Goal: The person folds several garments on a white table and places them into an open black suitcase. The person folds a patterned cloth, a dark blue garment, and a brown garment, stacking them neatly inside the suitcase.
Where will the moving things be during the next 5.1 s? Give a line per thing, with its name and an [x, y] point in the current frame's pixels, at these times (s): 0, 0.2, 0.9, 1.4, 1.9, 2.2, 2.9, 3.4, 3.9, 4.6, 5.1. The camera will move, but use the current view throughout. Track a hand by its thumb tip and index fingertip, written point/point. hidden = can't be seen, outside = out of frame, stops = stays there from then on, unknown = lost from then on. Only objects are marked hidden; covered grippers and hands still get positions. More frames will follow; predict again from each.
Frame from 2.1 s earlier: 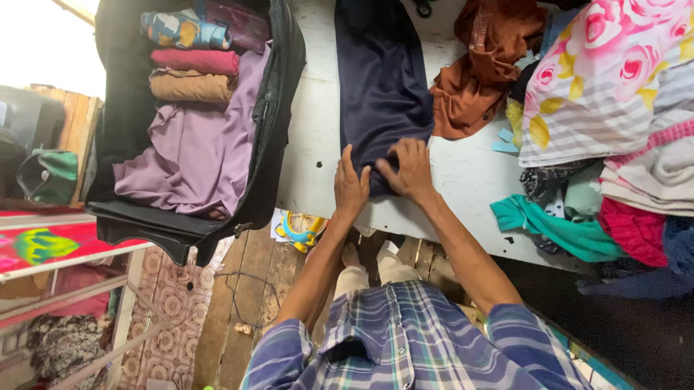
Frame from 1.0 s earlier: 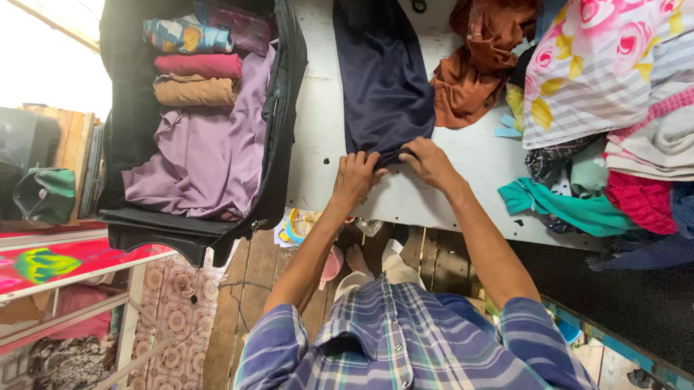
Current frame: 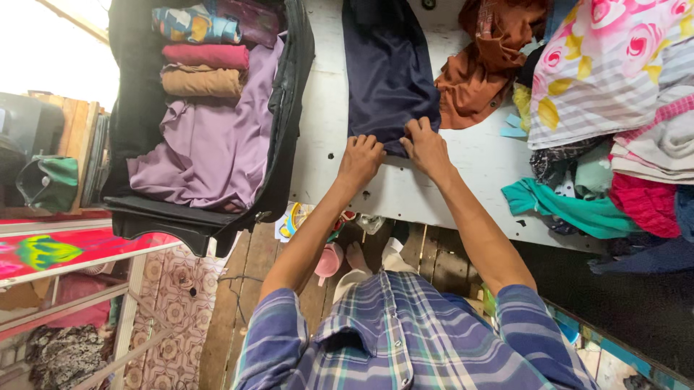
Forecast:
dark blue garment: [390, 74] [392, 73] [394, 64] [391, 58] [387, 50] [387, 49] [382, 39] [382, 43] [384, 43] [384, 52] [382, 49]
left hand: [383, 154]/[379, 151] [382, 145]/[377, 147] [383, 147]/[378, 135] [379, 119]/[369, 116] [380, 118]/[373, 116] [378, 106]/[371, 110] [380, 94]/[374, 94] [376, 90]/[373, 83] [377, 95]/[377, 86] [381, 103]/[377, 91] [378, 84]/[377, 76]
right hand: [401, 140]/[409, 133] [397, 155]/[407, 137] [401, 131]/[406, 121] [399, 124]/[409, 117] [394, 118]/[404, 109] [398, 110]/[403, 102] [393, 107]/[398, 90] [392, 97]/[397, 89] [396, 108]/[399, 83] [399, 95]/[403, 90] [395, 96]/[399, 79]

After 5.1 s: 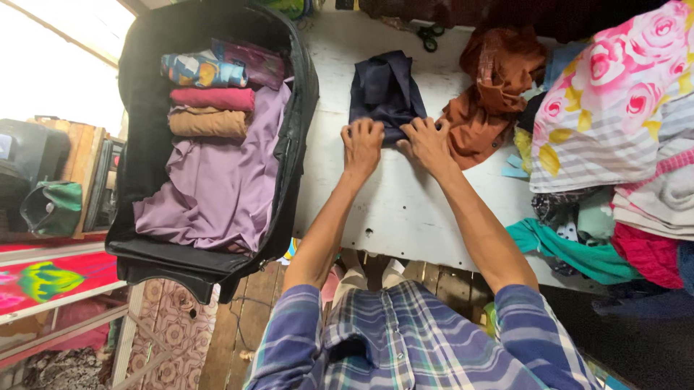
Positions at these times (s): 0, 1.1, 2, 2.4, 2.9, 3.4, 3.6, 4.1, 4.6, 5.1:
dark blue garment: [386, 99] [393, 129] [389, 140] [390, 139] [388, 133] [392, 125] [391, 122] [392, 143] stops
left hand: [382, 133]/[381, 125] [379, 107]/[369, 77] [367, 31]/[364, 32] [377, 44]/[361, 28] [360, 25]/[356, 12] [378, 14]/[368, 5] [361, 5]/[364, 2] [383, 61]/[371, 54] [380, 49]/[374, 41] [365, 48]/[352, 46]
right hand: [398, 143]/[403, 127] [403, 102]/[426, 65] [409, 42]/[411, 40] [402, 45]/[408, 35] [410, 13]/[412, 8] [402, 3]/outside outside [414, 50]/[415, 49] [419, 50]/[413, 52] [413, 53]/[417, 46]

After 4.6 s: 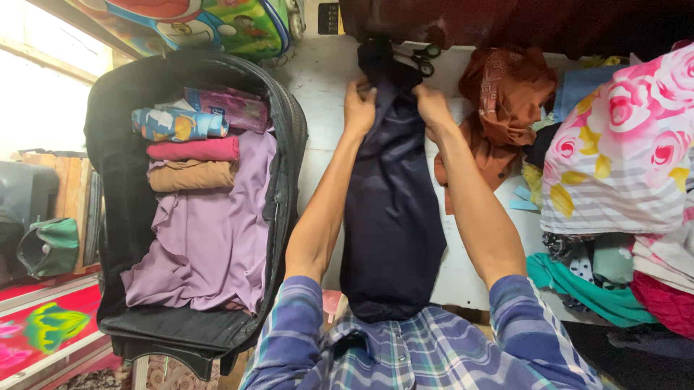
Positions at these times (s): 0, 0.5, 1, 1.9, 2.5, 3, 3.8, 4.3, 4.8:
dark blue garment: [391, 186] [387, 190] [389, 193] [391, 178] [391, 178] [388, 174] [393, 192] [392, 218] [390, 235]
left hand: [373, 87]/[366, 76] [357, 87]/[342, 83] [360, 81]/[349, 74] [373, 48]/[354, 33] [387, 68]/[370, 57] [359, 56]/[347, 49] [392, 185]/[379, 158] [389, 241]/[380, 218] [389, 278]/[382, 255]
right hand: [416, 86]/[410, 86] [410, 92]/[414, 82] [402, 90]/[408, 76] [423, 59]/[430, 33] [412, 44]/[417, 29] [414, 43]/[424, 33] [403, 162]/[417, 140] [400, 223]/[415, 200] [396, 269]/[405, 247]

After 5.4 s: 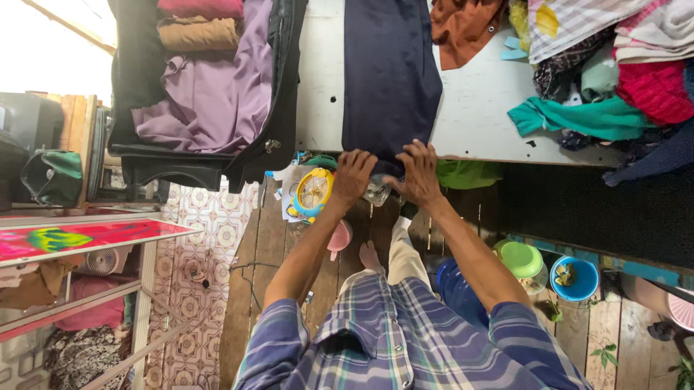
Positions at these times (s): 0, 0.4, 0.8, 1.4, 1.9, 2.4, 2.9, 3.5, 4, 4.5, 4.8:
dark blue garment: [390, 78] [388, 75] [386, 75] [389, 95] [390, 100] [391, 98] [391, 85] [389, 74] [385, 51] [384, 43] [384, 33]
left hand: [368, 172]/[374, 157] [373, 163]/[375, 141] [374, 148]/[371, 149] [373, 155]/[363, 152] [380, 169]/[379, 163] [387, 177]/[381, 173] [382, 152]/[379, 149] [384, 146]/[379, 142] [384, 136]/[380, 128] [383, 116]/[379, 113] [387, 116]/[381, 108]
right hand: [385, 178]/[400, 157] [401, 161]/[403, 149] [396, 151]/[402, 134] [394, 179]/[403, 163] [395, 162]/[403, 154] [393, 168]/[403, 165] [394, 170]/[404, 157] [395, 160]/[399, 145] [393, 127]/[395, 119] [392, 120]/[398, 109] [393, 104]/[400, 100]

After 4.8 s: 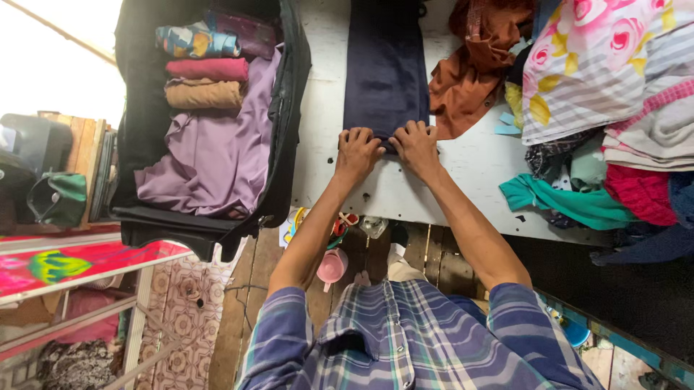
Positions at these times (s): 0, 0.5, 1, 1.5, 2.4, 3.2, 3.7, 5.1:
dark blue garment: [386, 76] [385, 61] [385, 46] [381, 46] [383, 37] [381, 39] [385, 47] [386, 44]
left hand: [383, 150]/[378, 142] [386, 124]/[379, 121] [384, 117]/[379, 107] [383, 105]/[376, 103] [383, 100]/[377, 88] [380, 89]/[378, 84] [380, 86]/[377, 88] [381, 76]/[375, 73]
right hand: [390, 139]/[397, 136] [391, 133]/[397, 122] [388, 116]/[397, 109] [385, 112]/[393, 104] [390, 99]/[395, 90] [387, 103]/[396, 84] [391, 95]/[402, 91] [388, 91]/[397, 76]

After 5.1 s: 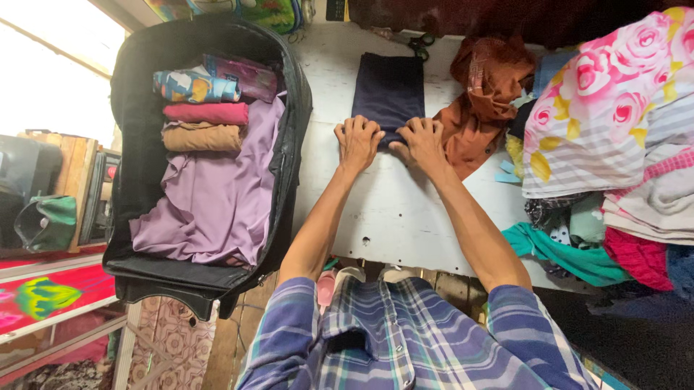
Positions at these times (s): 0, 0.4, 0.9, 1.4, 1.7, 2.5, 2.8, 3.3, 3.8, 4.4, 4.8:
dark blue garment: [388, 102] [387, 102] [383, 96] [384, 107] [385, 104] [383, 110] [381, 111] [384, 113] [384, 110] [366, 109] [342, 83]
left hand: [383, 134]/[377, 130] [380, 134]/[374, 127] [379, 125]/[374, 115] [373, 128]/[371, 123] [376, 124]/[374, 115] [374, 122]/[372, 113] [375, 130]/[372, 116] [376, 116]/[371, 109] [376, 117]/[373, 104] [362, 99]/[320, 89] [344, 74]/[297, 62]
right hand: [390, 147]/[399, 131] [391, 136]/[399, 124] [390, 129]/[397, 113] [390, 133]/[400, 119] [389, 130]/[399, 115] [387, 129]/[396, 111] [388, 121]/[395, 112] [391, 131]/[399, 110] [392, 124]/[401, 99] [383, 123]/[389, 105] [365, 105]/[372, 81]

